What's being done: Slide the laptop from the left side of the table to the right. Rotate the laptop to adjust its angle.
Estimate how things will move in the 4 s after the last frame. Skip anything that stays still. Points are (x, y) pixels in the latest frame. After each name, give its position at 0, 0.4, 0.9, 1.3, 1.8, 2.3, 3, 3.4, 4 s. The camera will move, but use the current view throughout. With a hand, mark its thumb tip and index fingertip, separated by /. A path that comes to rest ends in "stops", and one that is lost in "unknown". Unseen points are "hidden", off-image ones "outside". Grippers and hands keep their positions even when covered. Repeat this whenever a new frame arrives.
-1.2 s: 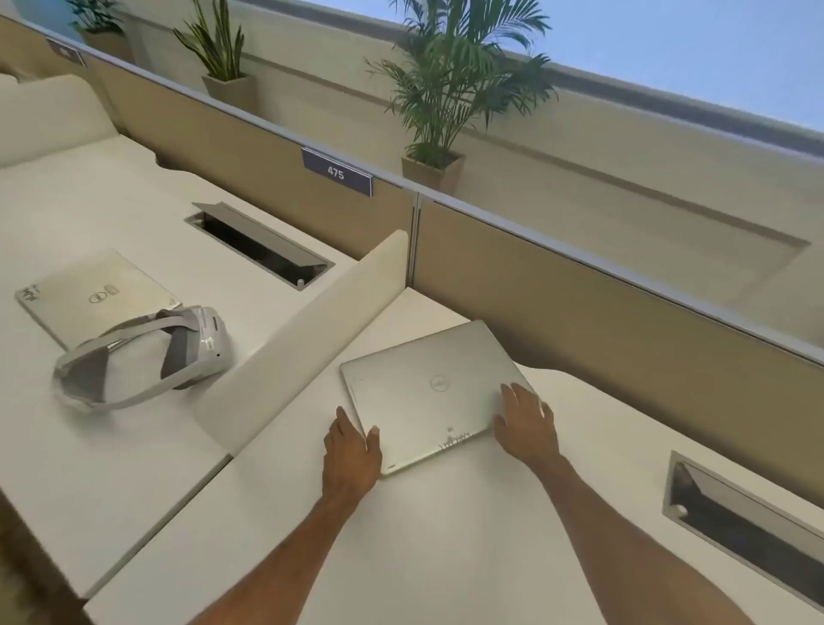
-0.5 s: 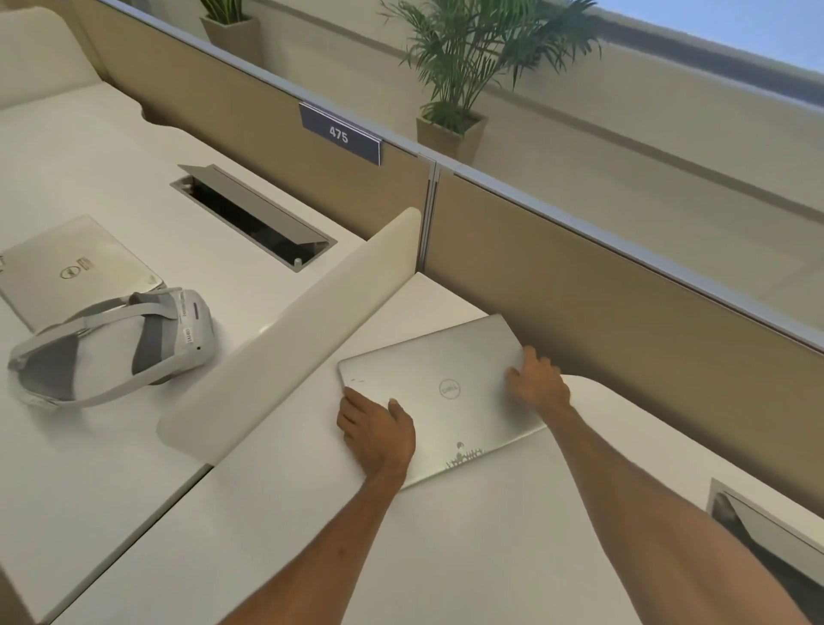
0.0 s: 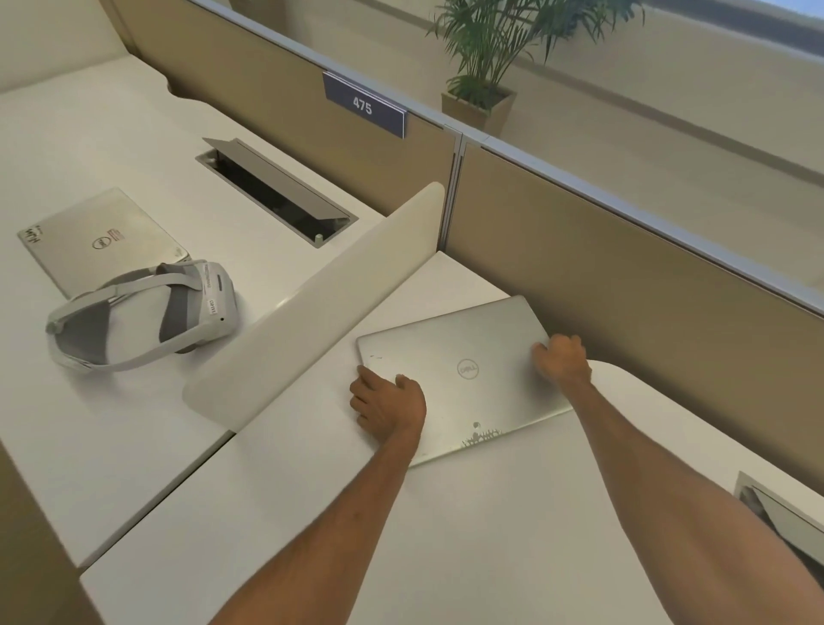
silver Dell laptop: (467, 374) (477, 390) (510, 480) outside outside outside outside outside outside
left hand: (397, 380)/(361, 371) (378, 381)/(377, 382) (396, 456)/(396, 456) (430, 588)/(430, 572) outside outside outside outside outside
right hand: (545, 347)/(551, 352) (563, 363)/(568, 369) (623, 452)/(628, 455) outside outside outside outside outside outside

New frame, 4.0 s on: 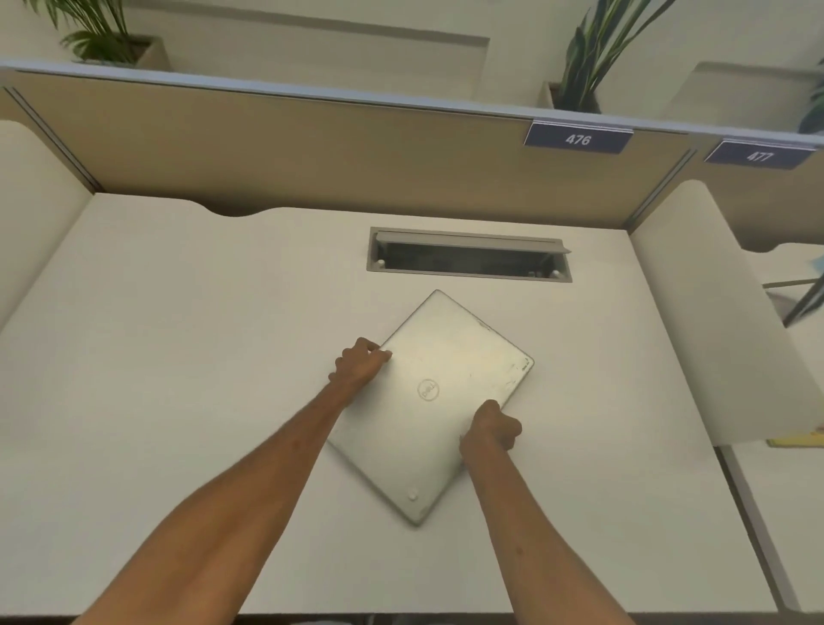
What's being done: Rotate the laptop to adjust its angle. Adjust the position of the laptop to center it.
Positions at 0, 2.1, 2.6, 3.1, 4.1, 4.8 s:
silver Dell laptop: (429, 394) (428, 390) (427, 394) (431, 396) (446, 389) (445, 393)
left hand: (387, 352)/(377, 350) (374, 340)/(358, 328) (367, 337)/(359, 333) (348, 373)/(335, 376) (363, 392)/(355, 384) (358, 390)/(354, 377)

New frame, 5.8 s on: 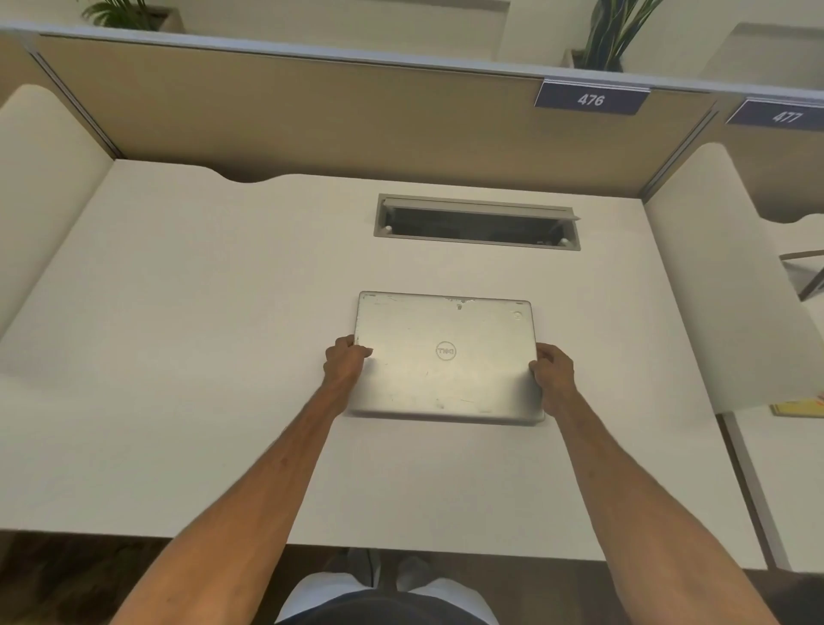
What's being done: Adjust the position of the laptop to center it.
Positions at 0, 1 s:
left hand: (367, 351)/(359, 341) (417, 338)/(403, 303)
right hand: (542, 373)/(535, 353) (455, 343)/(466, 313)

